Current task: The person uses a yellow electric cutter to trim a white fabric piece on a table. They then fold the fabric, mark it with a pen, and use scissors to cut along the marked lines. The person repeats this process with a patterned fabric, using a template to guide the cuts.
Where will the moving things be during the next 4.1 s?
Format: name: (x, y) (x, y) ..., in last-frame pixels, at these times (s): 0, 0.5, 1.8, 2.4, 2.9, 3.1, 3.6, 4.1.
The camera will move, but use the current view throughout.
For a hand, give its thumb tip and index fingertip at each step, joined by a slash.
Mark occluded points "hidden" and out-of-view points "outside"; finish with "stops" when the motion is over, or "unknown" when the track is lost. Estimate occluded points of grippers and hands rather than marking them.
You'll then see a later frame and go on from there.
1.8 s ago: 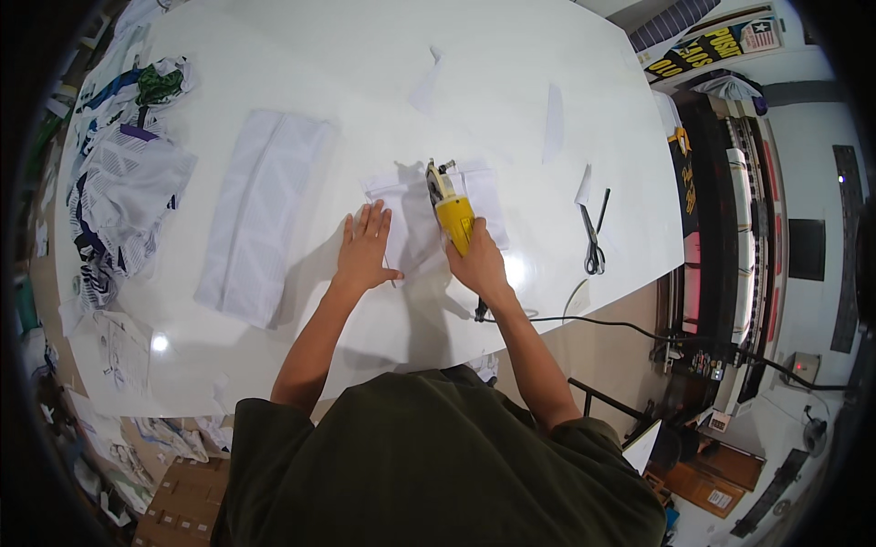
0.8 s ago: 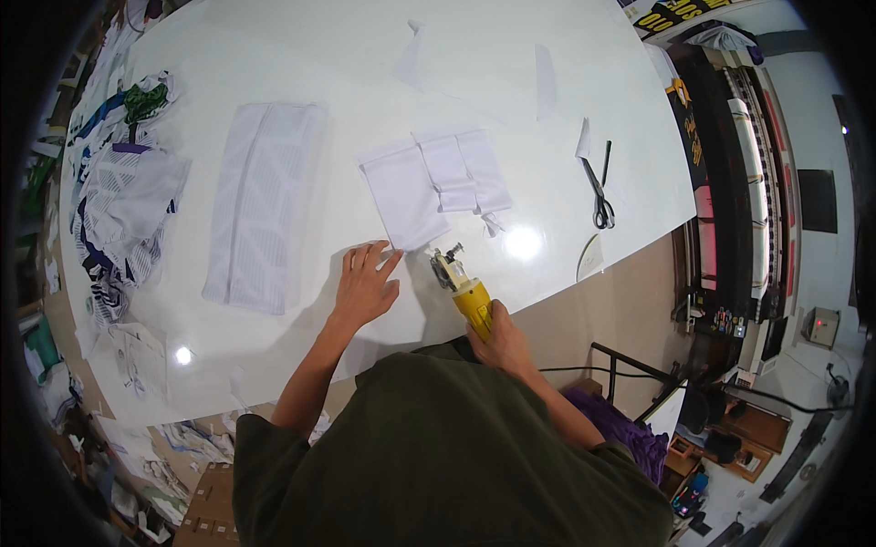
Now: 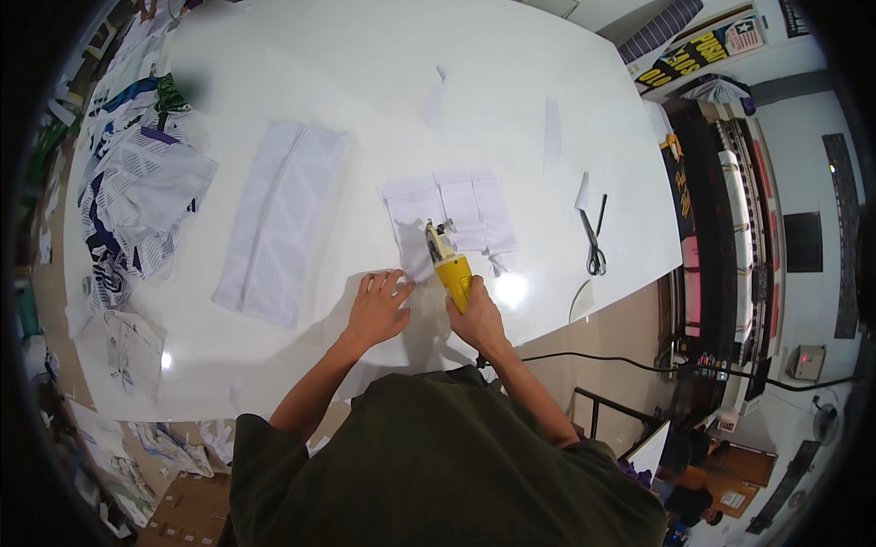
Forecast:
yellow electric cutter: (450, 269) (427, 189) (637, 251) (644, 232) stops
folded plain white fabric piece: (448, 222) (448, 222) (473, 217) (616, 139) stops
tapered white fabric scrap: (582, 190) (582, 190) (582, 190) (582, 190) (559, 193) (496, 218) hidden hidden
small white fabric scrap: (435, 100) (435, 100) hidden hidden hidden hidden (453, 103) hidden
left hand: (406, 311)/(411, 285) (405, 312)/(411, 286) (473, 202)/(465, 192) (581, 127)/(569, 101) (443, 287)/(432, 270) (425, 371)/(419, 358) (287, 256)/(271, 242) (459, 287)/(462, 275)
right hand: (450, 300)/(471, 285) (431, 218)/(451, 203) (636, 250)/(633, 257) (645, 232)/(649, 239) (531, 153)/(549, 145) (449, 226)/(450, 196) (433, 123)/(436, 103) (567, 190)/(566, 188)

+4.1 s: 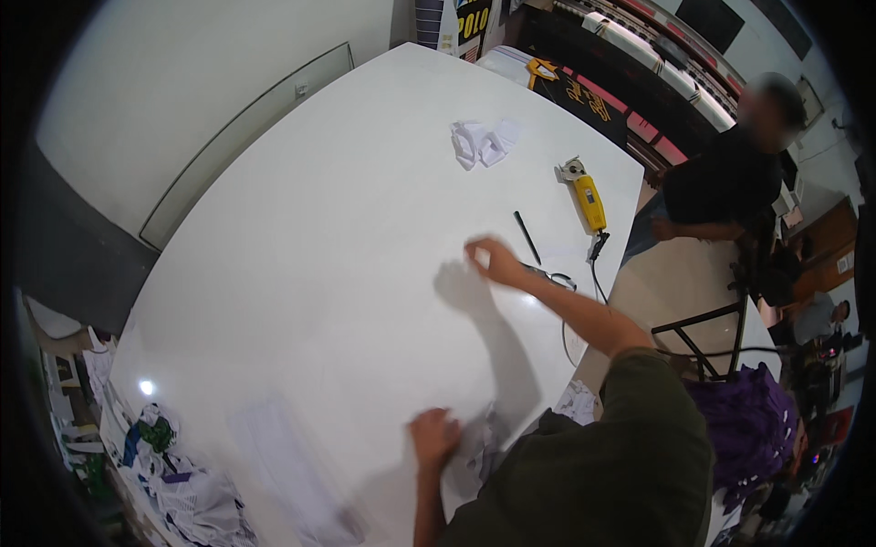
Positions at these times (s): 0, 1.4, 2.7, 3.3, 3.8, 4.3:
long white fabric strip: hidden (438, 177) (404, 354) (405, 428) (414, 426) (415, 429)
left hand: (453, 427)/(447, 416) (468, 390)/(459, 393) (400, 439)/(410, 440) (391, 485)/(395, 480) (376, 544)/(384, 542) (386, 542)/(380, 542)
right hand: (474, 260)/(473, 255) (449, 201)/(446, 198) (462, 283)/(460, 276) (380, 339)/(379, 334) (450, 252)/(452, 251) (464, 303)/(456, 298)

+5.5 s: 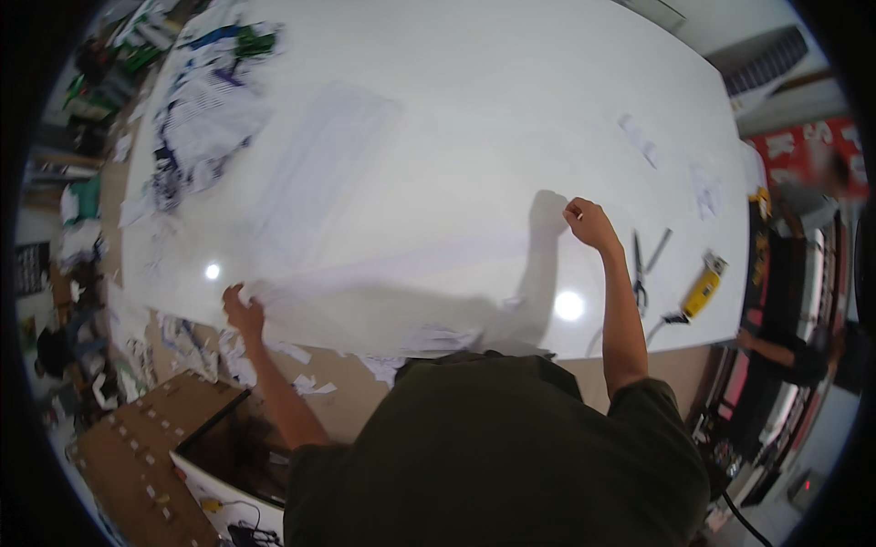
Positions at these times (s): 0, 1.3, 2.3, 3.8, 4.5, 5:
folded white patterned fabric stack: (318, 175) (318, 175) (318, 175) (318, 175) (310, 143) (325, 145)
long white fabric strip: (404, 260) hidden (265, 276) stops
long white fabric strip: (638, 139) (633, 138) (573, 143) (469, 226) (517, 199) (517, 199)
left hand: (248, 297)/(238, 284) (288, 250)/(278, 246) (481, 143)/(483, 111) (350, 285)/(338, 277) (290, 171)/(262, 173) (325, 170)/(324, 178)
right hand: (560, 213)/(563, 213) (614, 137)/(626, 141) (652, 101)/(638, 111) (599, 187)/(599, 177) (318, 176)/(335, 186) (338, 166)/(361, 168)

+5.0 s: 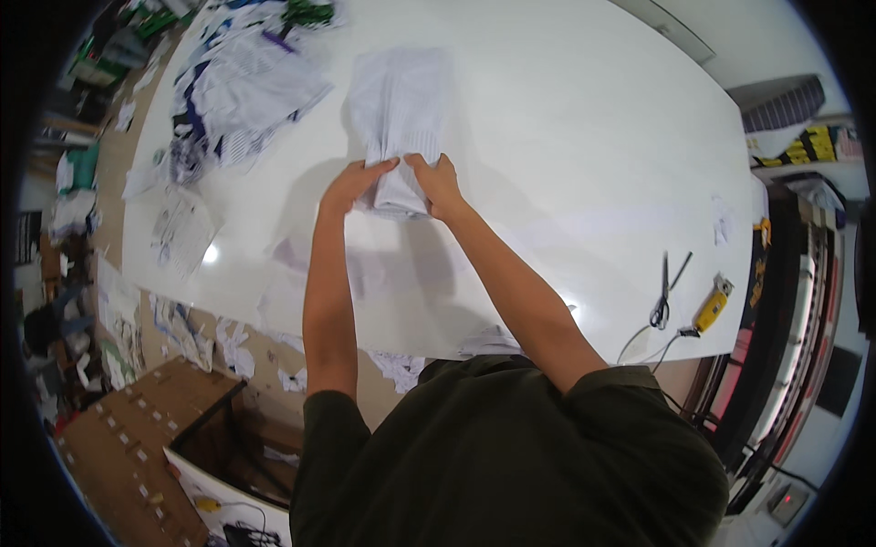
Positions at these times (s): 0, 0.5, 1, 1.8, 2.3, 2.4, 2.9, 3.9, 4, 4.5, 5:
folded white patterned fabric stack: (401, 134) (556, 170) (599, 202) (623, 207) stops
long white fabric strip: (547, 208) (547, 208) (547, 208) (498, 222) (505, 204) (519, 204) (601, 178) (558, 192) stops
left hand: (395, 161)/(382, 168) (561, 192)/(545, 185) (598, 232)/(578, 227) (415, 246)/(409, 247) (424, 214)/(412, 222) (438, 209)/(426, 219) (747, 150)/(732, 140) (593, 235)/(587, 224) (598, 239)/(591, 226) (612, 202)/(599, 208) (555, 180)/(558, 188)
right hand: (409, 158)/(425, 163) (572, 191)/(571, 189) (604, 229)/(600, 222) (645, 194)/(646, 192) (662, 185)/(662, 186) (668, 183)/(664, 189) (643, 211)/(642, 207) (604, 192)/(603, 197) (603, 191)/(600, 194) (604, 190)/(597, 190) (618, 188)/(618, 190)

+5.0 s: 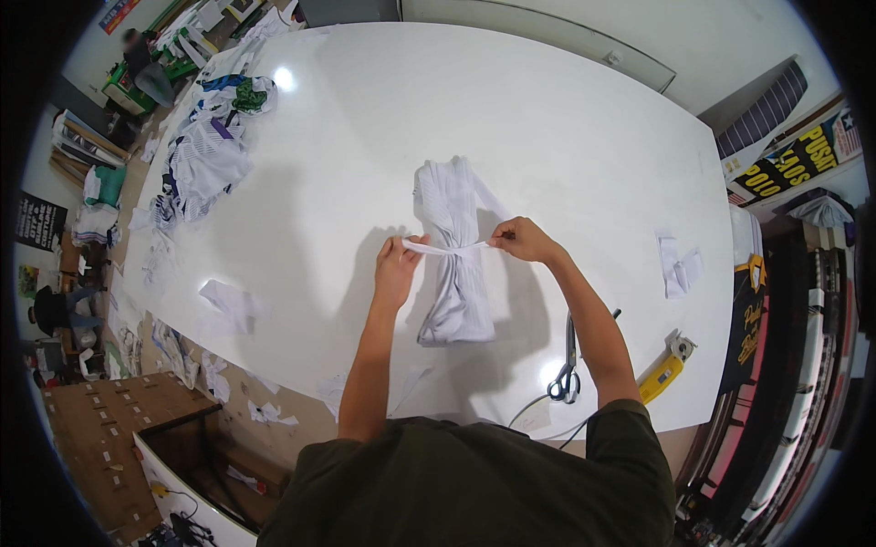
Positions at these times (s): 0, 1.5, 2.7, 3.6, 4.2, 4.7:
folded white patterned fabric stack: (453, 253) (467, 258) (462, 257) (466, 262) (471, 265) (475, 273)
long white fabric strip: (453, 250) (469, 245) (461, 237) (464, 240) (477, 254) (481, 268)
left hand: (402, 239)/(406, 247) (459, 208)/(447, 207) (463, 258)/(462, 253) (463, 260)/(466, 251) (473, 263)/(472, 259) (476, 268)/(474, 265)
right hand: (492, 241)/(497, 244) (469, 247)/(480, 262) (470, 243)/(472, 237) (472, 244)/(474, 233) (483, 250)/(486, 255) (486, 270)/(487, 262)

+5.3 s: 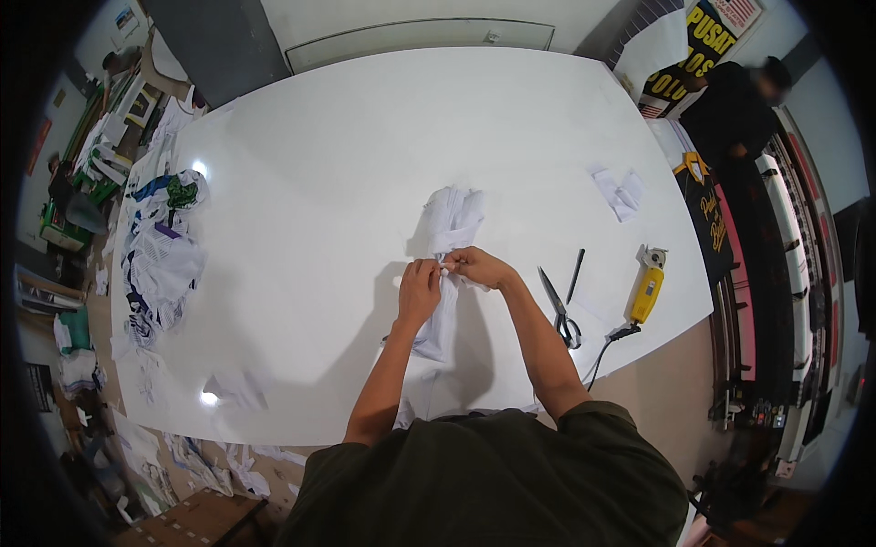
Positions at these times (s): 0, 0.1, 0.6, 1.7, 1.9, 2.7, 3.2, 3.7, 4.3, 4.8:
folded white patterned fabric stack: (442, 273) (446, 274) (453, 277) (448, 283) (448, 283) (438, 275) (404, 296) (413, 294) (419, 314) (420, 314)
black scissors: (561, 313) (561, 313) (561, 313) (504, 309) (470, 280) (535, 299) (540, 307) stops
black pen: (575, 276) (575, 276) (575, 276) (575, 276) (575, 276) (575, 276) (574, 271) (591, 298) (459, 306) (456, 299)
long white fabric strip: (443, 264) (447, 268) (447, 267) (451, 277) (458, 281) (433, 276) (395, 290) (406, 287) (414, 316) (416, 318)
short white fabric offcut: hidden hidden hidden (456, 192) (479, 203) (345, 163) stops
left hand: (438, 273)/(437, 267) (444, 275)/(442, 270) (428, 292)/(424, 289) (482, 199)/(478, 195) (501, 209)/(498, 208) (445, 300)/(414, 272) (375, 296)/(362, 284) (430, 305)/(384, 285) (432, 337)/(414, 326) (432, 337)/(424, 328)
right hand: (447, 269)/(447, 274) (447, 268)/(449, 275) (460, 264)/(463, 261) (495, 343)/(519, 322) (465, 317)/(491, 295) (526, 327)/(543, 318) (572, 276)/(579, 281) (582, 287)/(579, 284) (433, 307)/(434, 304) (430, 309)/(436, 309)

